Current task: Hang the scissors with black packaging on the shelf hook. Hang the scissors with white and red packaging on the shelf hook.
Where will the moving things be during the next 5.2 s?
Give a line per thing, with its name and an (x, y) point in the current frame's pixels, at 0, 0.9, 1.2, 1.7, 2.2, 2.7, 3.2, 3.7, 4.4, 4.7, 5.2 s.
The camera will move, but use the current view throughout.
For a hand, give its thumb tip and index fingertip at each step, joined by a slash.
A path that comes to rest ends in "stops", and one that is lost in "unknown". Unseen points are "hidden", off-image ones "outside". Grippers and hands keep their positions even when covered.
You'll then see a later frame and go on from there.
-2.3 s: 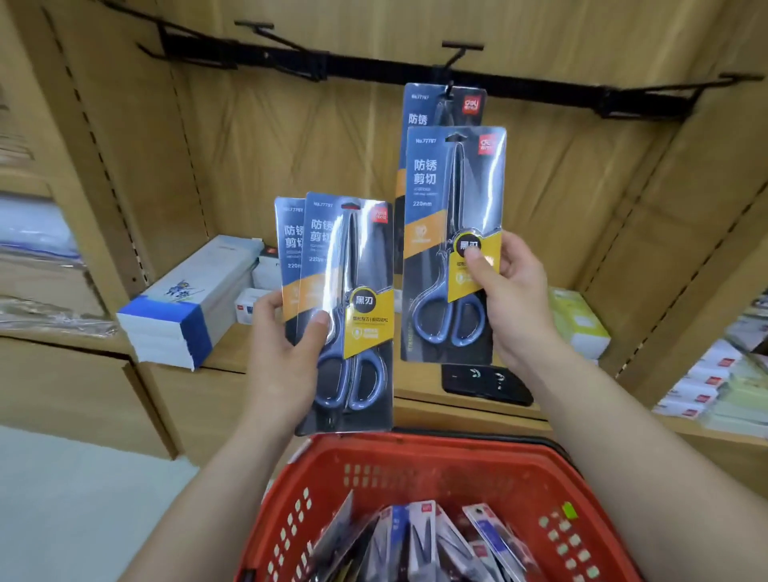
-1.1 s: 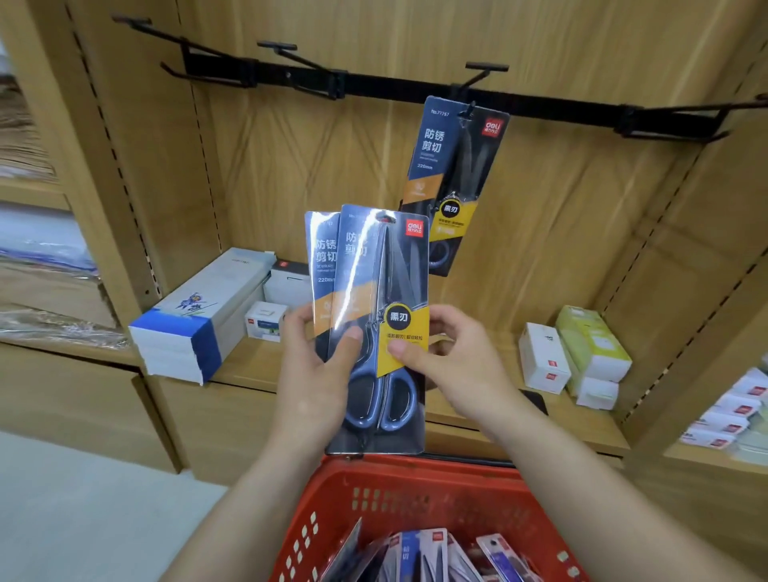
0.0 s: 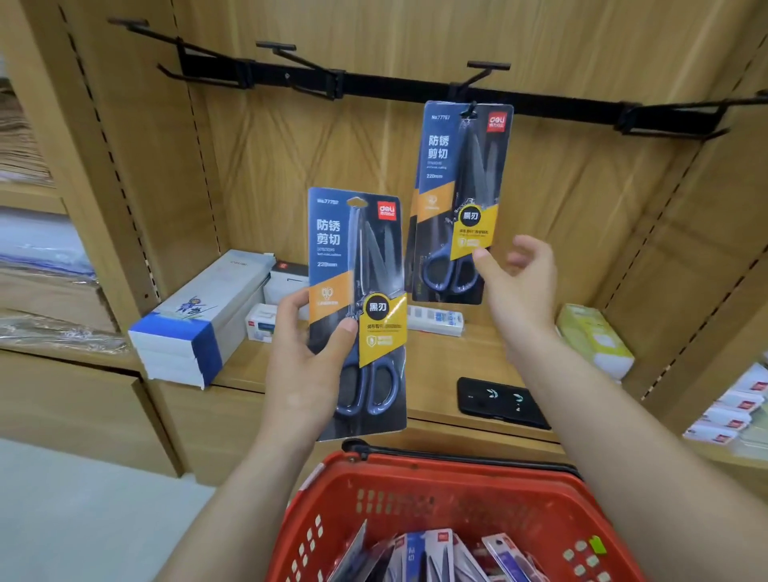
blue-handled scissors in black pack: (358, 312) (465, 214) (464, 203) (449, 296) stops
left hand: (351, 317)/(334, 293) (352, 322)/(337, 285) (365, 341)/(351, 311) (364, 576)/(348, 538) outside outside outside outside outside outside outside
right hand: (477, 246)/(508, 236) (487, 219)/(478, 202) (477, 240)/(474, 242) outside/(420, 573) outside outside/(442, 558) outside/(430, 551) outside outside outside outside

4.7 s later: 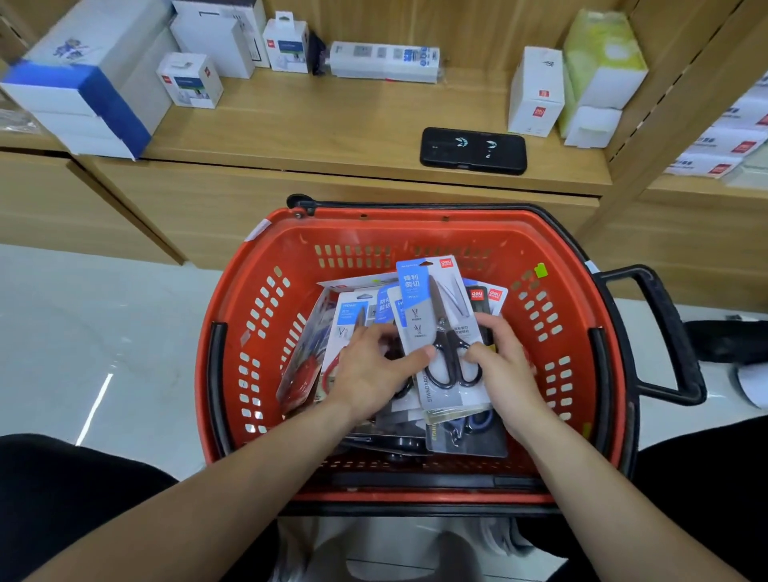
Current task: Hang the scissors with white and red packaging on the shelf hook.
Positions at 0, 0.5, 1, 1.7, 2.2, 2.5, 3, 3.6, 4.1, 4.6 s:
black scissors in blue-white pack: (389, 336) (392, 361) (386, 350) (404, 301) (426, 279) (428, 259) (451, 252) (613, 113) outside outside
wide-handled black scissors in blue-white pack: (442, 336) (441, 334) (439, 312) (444, 289) (379, 268) (373, 261) (383, 269) (413, 167) outside outside
red scissors in white pack: hidden hidden hidden hidden hidden hidden (384, 372) (396, 298) (414, 187) (456, 142)
blue-handled scissors in black pack: (473, 418) (476, 415) (465, 413) (447, 403) (427, 405) (427, 396) (426, 387) (420, 319) (460, 207) (492, 172)
black scissors in blue-white pack: hidden hidden hidden hidden hidden hidden hidden (460, 97) outside outside
left hand: (438, 345)/(410, 339) (435, 345)/(394, 327) (389, 327)/(390, 303) (405, 305)/(378, 292) (400, 277)/(389, 233) (406, 264)/(398, 245) (401, 265)/(388, 238) (402, 159)/(385, 117) outside outside
right hand: (465, 352)/(463, 319) (441, 343)/(463, 312) (437, 336)/(458, 299) (441, 304)/(451, 282) (436, 307)/(445, 268) (442, 286)/(445, 279) (466, 269)/(452, 272) (550, 198)/(535, 180) outside outside

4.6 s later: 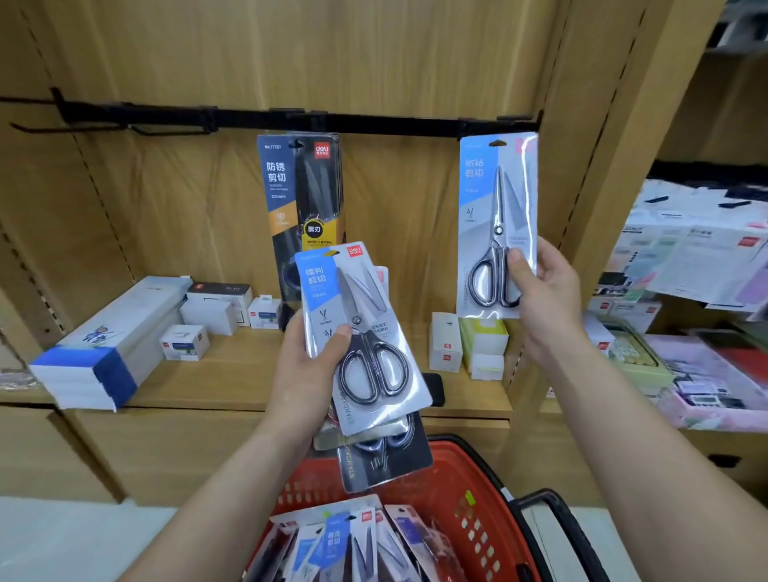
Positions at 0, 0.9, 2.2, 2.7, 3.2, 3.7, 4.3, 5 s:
black scissors in blue-white pack: (498, 226) (436, 217) (436, 217) (436, 217) (436, 217) (436, 217) hidden hidden
wide-handled black scissors in blue-white pack: (361, 337) (373, 360) (489, 235) (501, 225) (488, 207) (466, 205) stops
red scissors in white pack: (358, 432) (376, 459) (350, 364) (344, 358) (353, 356) (378, 364) (428, 359) (453, 356)
blue-handled scissors in black pack: (383, 451) (396, 480) (376, 459) (371, 455) (376, 454) (396, 459) (423, 463) (399, 394)
black scissors in blue-white pack: (382, 278) (397, 306) (377, 281) (374, 279) (382, 283) (404, 294) (383, 318) (368, 299)
left hand: (342, 324)/(336, 303) (364, 349)/(354, 326) (342, 333)/(335, 321) (337, 328)/(330, 315) (346, 329)/(340, 316) (373, 340)/(367, 324) (391, 339)/(390, 320) (370, 351)/(353, 317)
right hand: (511, 251)/(508, 235) (388, 389)/(403, 368) (501, 270)/(513, 272) (511, 257)/(521, 260) (500, 229)/(510, 237) (431, 345)/(426, 347) (451, 365)/(445, 355) (483, 357)/(475, 356)

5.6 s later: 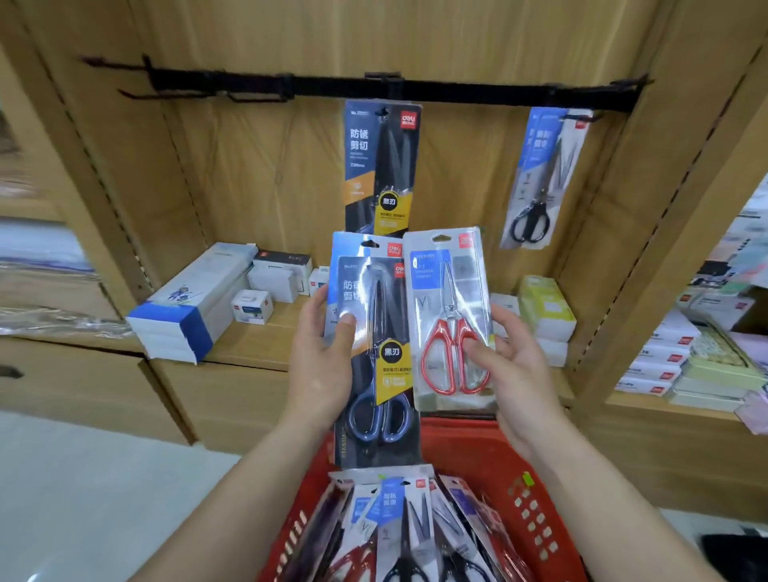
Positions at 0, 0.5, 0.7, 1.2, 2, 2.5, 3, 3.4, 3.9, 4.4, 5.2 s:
red scissors in white pack: (450, 319) (333, 228) (283, 200) (244, 175) (250, 148) stops
blue-handled scissors in black pack: (374, 360) (244, 333) (211, 323) (180, 308) (182, 305) (285, 308) (378, 200) (379, 188) (380, 186) (385, 184) (379, 180)
black scissors in blue-white pack: (354, 252) (226, 219) (194, 210) (165, 207) (167, 206) (244, 288) (278, 288) (288, 283) (300, 283) (320, 278) (279, 233)
left hand: (350, 306)/(336, 278) (198, 277)/(188, 254) (165, 273)/(153, 246) (133, 259)/(116, 237) (138, 256)/(118, 234) (206, 271)/(191, 248) (246, 258)/(223, 235) (260, 255)/(237, 229) (274, 257)/(253, 232) (299, 251)/(279, 225) (224, 276)/(216, 248)
right hand: (465, 347)/(473, 313) (339, 239)/(350, 221) (279, 201)/(298, 186) (249, 183)/(261, 167) (250, 179)/(293, 173) (290, 320)/(300, 302) (385, 215)/(385, 187) (389, 193)/(387, 175) (383, 196)/(393, 182) (391, 194)/(410, 183) (274, 257)/(271, 229)

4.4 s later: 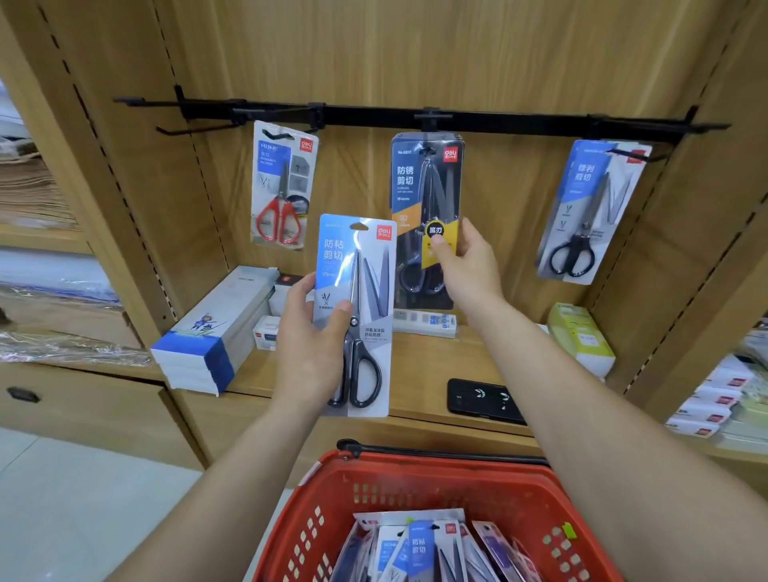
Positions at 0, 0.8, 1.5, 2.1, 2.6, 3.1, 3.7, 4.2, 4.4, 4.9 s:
black scissors in blue-white pack: (356, 316) (313, 273) (196, 200) (204, 202) stops
black scissors in blue-white pack: (436, 551) (436, 551) (436, 551) (436, 551) (436, 551) (436, 551) outside outside outside outside
left hand: (343, 298)/(322, 270) (268, 328)/(259, 296) (117, 333)/(105, 312) (171, 365)/(163, 342) (399, 528)/(384, 490) outside/(404, 570) outside outside/(420, 561) outside/(427, 562) outside
right hand: (435, 233)/(451, 219) (320, 307)/(319, 279) (187, 223)/(201, 196) (249, 302)/(270, 294) (464, 524)/(468, 502) outside/(504, 566) outside outside outside/(503, 571) outside/(507, 571)

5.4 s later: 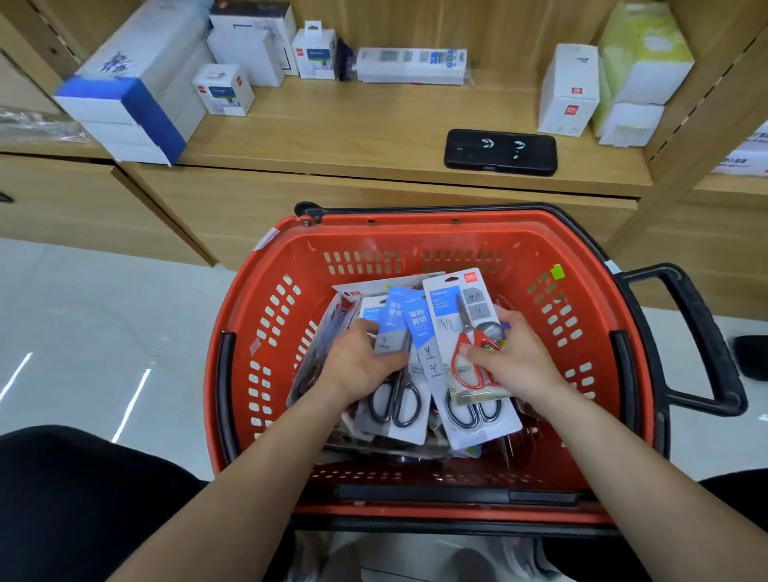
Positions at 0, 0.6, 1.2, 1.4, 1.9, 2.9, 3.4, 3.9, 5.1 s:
black scissors in blue-white pack: (396, 366) (370, 341) (358, 357) (353, 364) (341, 412) (311, 413) (298, 392) (256, 276) (116, 189)
wide-handled black scissors in blue-white pack: (466, 402) (433, 398) (395, 389) (395, 391) (391, 429) (357, 435) (329, 456) (214, 228) outside
red scissors in white pack: (467, 336) (436, 324) (401, 309) (396, 312) (384, 349) (337, 342) (303, 298) (166, 86) outside
red scissors in white pack: hidden hidden (470, 403) (470, 403) (463, 380) (451, 328) (431, 299) (378, 121) outside
left hand: (404, 354)/(378, 331) (375, 333)/(381, 319) (381, 305)/(380, 301) (377, 309)/(375, 301) (391, 339)/(377, 322) (352, 329)/(331, 309) (345, 282)/(321, 249) (268, 135)/(240, 113) (21, 13)/outside
right hand: (462, 346)/(485, 316) (429, 341)/(447, 317) (400, 320)/(411, 304) (408, 313)/(405, 307) (446, 390)/(477, 340) (440, 318)/(460, 292) (423, 268)/(439, 242) (391, 156)/(396, 69) outside

